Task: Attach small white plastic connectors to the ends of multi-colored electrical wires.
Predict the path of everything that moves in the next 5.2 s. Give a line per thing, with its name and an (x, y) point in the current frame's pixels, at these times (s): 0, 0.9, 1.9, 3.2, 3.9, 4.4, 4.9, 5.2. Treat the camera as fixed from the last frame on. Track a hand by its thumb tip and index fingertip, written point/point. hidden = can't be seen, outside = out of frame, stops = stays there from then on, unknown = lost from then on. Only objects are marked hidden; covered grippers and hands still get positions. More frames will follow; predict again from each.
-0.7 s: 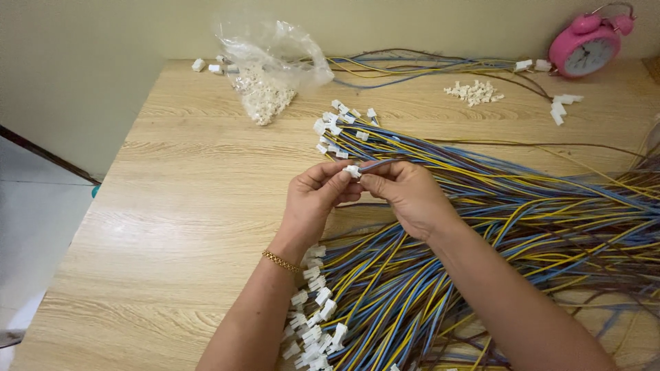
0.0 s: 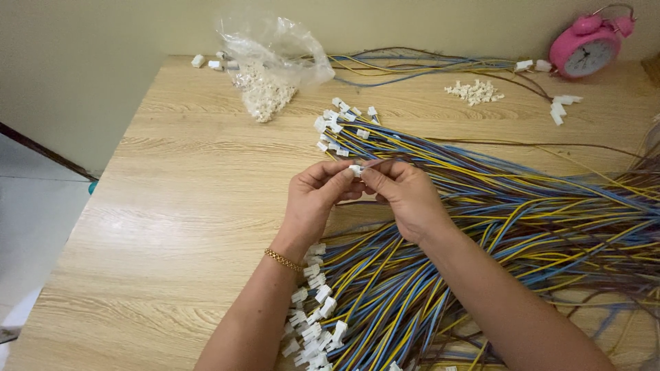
wire harness with white connector: (357, 170) (354, 170) (339, 166) (350, 173) (354, 174) (333, 190) (322, 234) (322, 215)
small white plastic clip: hidden hidden (465, 88) (353, 190) hidden hidden hidden hidden
left hand: (347, 173)/(353, 165) (348, 173)/(355, 168) (331, 166)/(337, 164) (342, 175)/(345, 170) (346, 179)/(348, 171) (328, 190)/(335, 184) (309, 142)/(307, 115) (315, 139)/(316, 131)
right hand: (367, 170)/(364, 173) (435, 155)/(430, 165) (473, 84)/(471, 91) (357, 179)/(354, 174) (360, 179)/(360, 178) (366, 184)/(372, 185) (364, 231)/(364, 225) (486, 118)/(487, 110)

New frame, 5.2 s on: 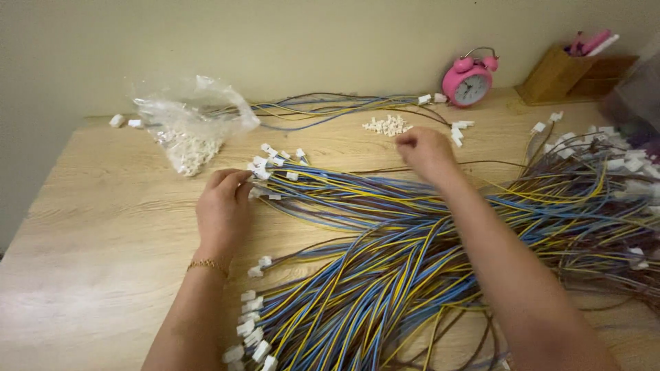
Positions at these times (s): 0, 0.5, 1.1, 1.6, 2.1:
wire harness with white connector: (255, 193) (258, 191) (240, 207) (242, 210) (248, 207)
left hand: (247, 183)/(247, 174) (264, 198)/(251, 188) (246, 205)/(247, 199) (237, 206)/(247, 207) (239, 219)/(243, 195)
right hand: (399, 148)/(399, 141) (385, 141)/(395, 138) (395, 129)/(400, 122) (280, 201)/(276, 188) (276, 211)/(275, 206)

